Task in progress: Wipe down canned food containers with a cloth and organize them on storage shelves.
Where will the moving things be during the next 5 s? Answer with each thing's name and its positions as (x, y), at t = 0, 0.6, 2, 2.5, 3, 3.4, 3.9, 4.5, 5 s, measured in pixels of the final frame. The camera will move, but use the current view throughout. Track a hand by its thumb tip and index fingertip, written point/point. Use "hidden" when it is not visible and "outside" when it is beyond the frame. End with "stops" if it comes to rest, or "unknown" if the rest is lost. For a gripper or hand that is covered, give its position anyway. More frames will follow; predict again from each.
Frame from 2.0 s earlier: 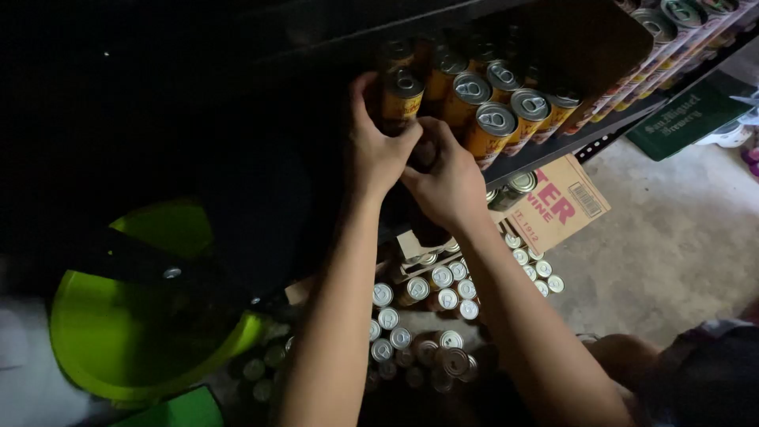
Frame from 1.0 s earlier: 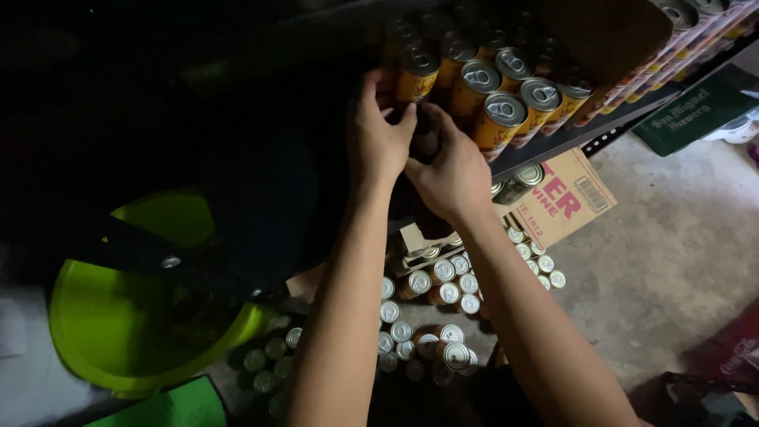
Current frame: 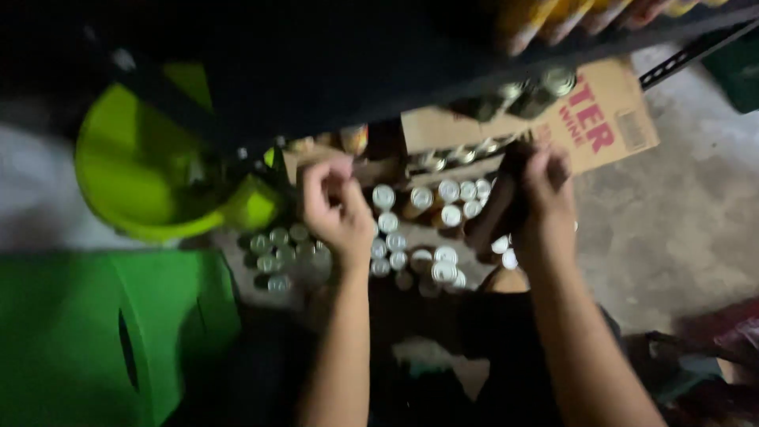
dark brown cloth: (504, 196) (461, 192) (410, 267) (394, 293) (390, 294) (387, 293) (413, 275) (391, 288) (410, 274)
yellow-orange pull-tab can: (383, 198) (360, 202) (377, 249) (379, 238) (378, 265) (382, 244) (390, 273) (355, 236) (351, 236)
left hand: (349, 179)/(348, 166) (374, 205)/(347, 196) (348, 227)/(399, 229) (348, 236)/(393, 239) (351, 234)/(393, 241) (355, 232)/(391, 237) (379, 252)/(400, 254) (345, 240)/(370, 226) (348, 245)/(356, 224)
right hand: (537, 157)/(536, 162) (479, 181)/(474, 163) (407, 276)/(411, 261) (378, 307)/(400, 283) (377, 305)/(393, 282) (374, 308)/(383, 281) (401, 274)/(419, 253) (380, 302)/(382, 277) (397, 285)/(405, 266)

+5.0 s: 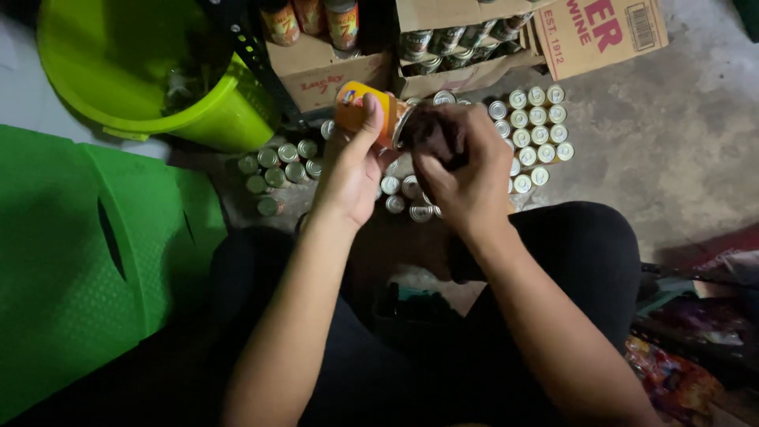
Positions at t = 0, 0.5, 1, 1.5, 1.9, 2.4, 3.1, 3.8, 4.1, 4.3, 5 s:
dark brown cloth: (434, 134) (438, 142) (439, 147) (445, 140) (441, 155) (527, 112) (489, 129) (480, 6) outside outside outside
yellow-orange pull-tab can: (371, 114) (378, 111) (401, 120) (403, 129) (406, 122) (393, 105) (394, 116) outside outside outside outside
left hand: (373, 101)/(377, 98) (393, 100)/(380, 89) (396, 138)/(420, 86) (400, 140)/(434, 94) (389, 126)/(424, 85) (412, 128)/(388, 77) (404, 130)/(399, 106) outside outside outside outside
right hand: (420, 149)/(430, 122) (415, 156)/(440, 158) (429, 175)/(427, 131) (439, 156)/(436, 116) (424, 169)/(429, 158) (525, 96)/(524, 76) (457, 112)/(497, 85) (454, 23)/outside outside outside outside

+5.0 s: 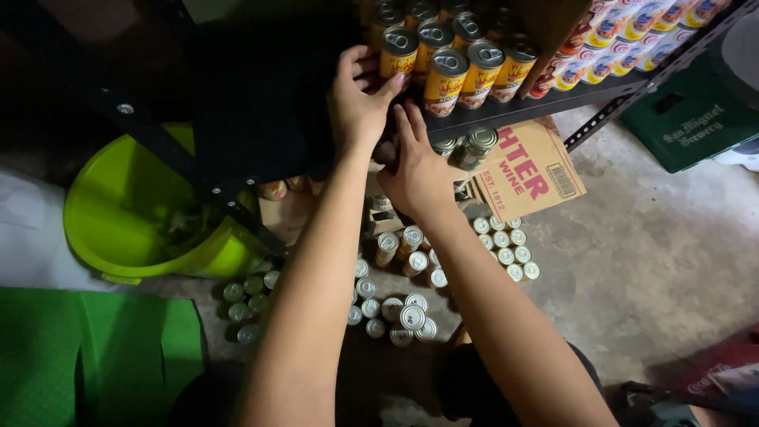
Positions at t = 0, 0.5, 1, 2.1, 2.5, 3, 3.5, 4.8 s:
dark brown cloth: (387, 153) (394, 164) (445, 297) (387, 309) (372, 275) (384, 274) (395, 279) (390, 294)
yellow-orange pull-tab can: hidden hidden hidden (336, 298) (383, 248) (392, 294) (381, 316) (382, 291)
left hand: (399, 81)/(367, 51) (398, 71)/(358, 43) (330, 276)/(331, 273) (352, 299)/(329, 288) (367, 234)/(393, 239) (372, 278)/(395, 275) (339, 273)/(386, 293) (357, 264)/(388, 270)
right hand: (390, 170)/(401, 105) (392, 183)/(399, 118) (421, 278)/(426, 271) (369, 295)/(376, 305) (373, 301)/(366, 265) (367, 283)/(379, 283) (382, 288)/(395, 267) (371, 312)/(390, 289)

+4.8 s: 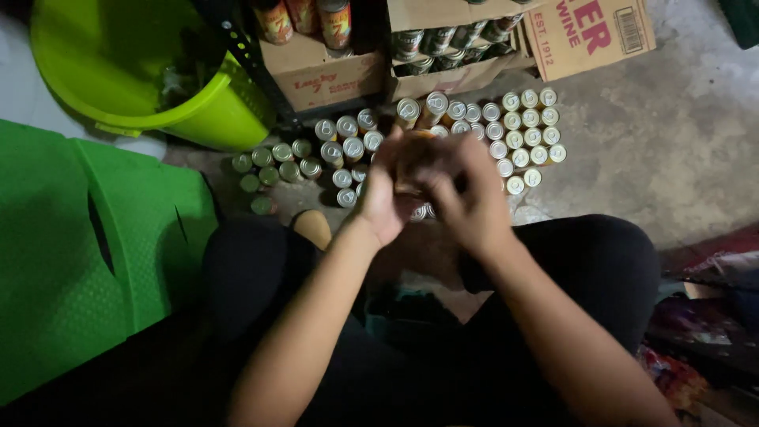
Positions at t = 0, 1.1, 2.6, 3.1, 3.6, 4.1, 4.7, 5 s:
dark brown cloth: (432, 160) (461, 137) (425, 169) (425, 167) (432, 158) (427, 173) (447, 158) (462, 150)
yellow-orange pull-tab can: (415, 163) (421, 177) (382, 122) (409, 144) (402, 150) (392, 137) (393, 131) (415, 122)
left hand: (392, 128)/(425, 140) (402, 142)/(429, 151) (362, 121)/(376, 115) (417, 158)/(421, 119) (408, 167)/(429, 122) (411, 150)/(403, 115) (418, 141)/(379, 112) (429, 152)/(395, 102)
right hand: (408, 177)/(433, 155) (442, 134)/(459, 118) (410, 186)/(442, 184) (416, 192)/(418, 160) (423, 176)/(423, 134) (402, 181)/(425, 183) (412, 147)/(436, 137) (432, 132)/(453, 124)

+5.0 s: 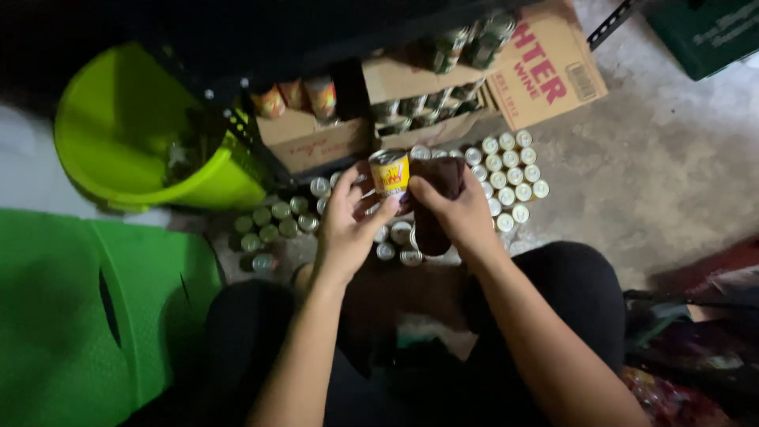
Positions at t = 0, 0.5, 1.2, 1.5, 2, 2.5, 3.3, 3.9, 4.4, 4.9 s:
dark brown cloth: (435, 196) (463, 88) (462, 69) (466, 87) (503, 176) (441, 201) (410, 211) (415, 223) (381, 251) (430, 207)
yellow-orange pull-tab can: (390, 177) outside outside outside outside hidden hidden hidden hidden hidden
yellow-orange pull-tab can: hidden hidden hidden hidden hidden (322, 236) (323, 214) (398, 241) (390, 228) (409, 245)
left hand: (405, 201)/(372, 162) (443, 43)/outside (462, 19)/outside (461, 16)/outside (444, 23)/outside (305, 225)/(307, 227) (301, 201)/(316, 202) (372, 192)/(412, 200) (363, 205)/(390, 220) (387, 217)/(413, 220)
right hand: (405, 184)/(425, 174) (446, 102)/(467, 58) (448, 92)/(465, 24) (452, 101)/(475, 33) (495, 163)/(497, 133) (444, 202)/(450, 198) (415, 180)/(408, 185) (405, 234)/(417, 224) (376, 276)/(391, 260) (416, 212)/(434, 199)

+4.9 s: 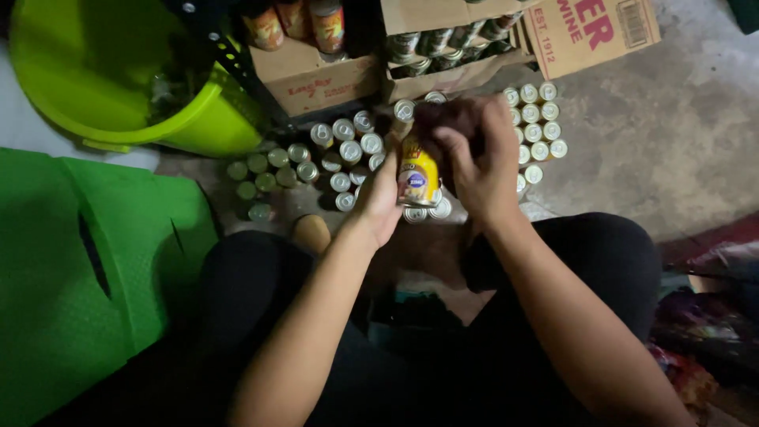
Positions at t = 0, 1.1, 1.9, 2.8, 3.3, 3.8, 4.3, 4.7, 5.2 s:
dark brown cloth: (448, 125) (454, 135) (437, 168) (441, 148) (435, 167) (494, 135) (462, 158) (475, 150) (481, 140)
yellow-orange pull-tab can: (417, 173) (416, 169) (396, 131) (413, 140) (413, 145) (412, 127) (416, 121) (423, 120) (422, 94)
left hand: (396, 141)/(424, 148) (399, 127)/(423, 140) (394, 122)/(405, 129) (416, 155)/(437, 118) (414, 153)/(437, 121) (434, 153)/(397, 88) (407, 133)/(409, 116) (433, 141)/(422, 133) (432, 126)/(420, 89)
right hand: (432, 128)/(453, 117) (440, 148)/(461, 127) (420, 189)/(445, 175) (434, 171)/(453, 163) (426, 191)/(421, 156) (487, 107)/(506, 87) (426, 164)/(441, 131) (436, 155)/(451, 129) (442, 146)/(455, 107)

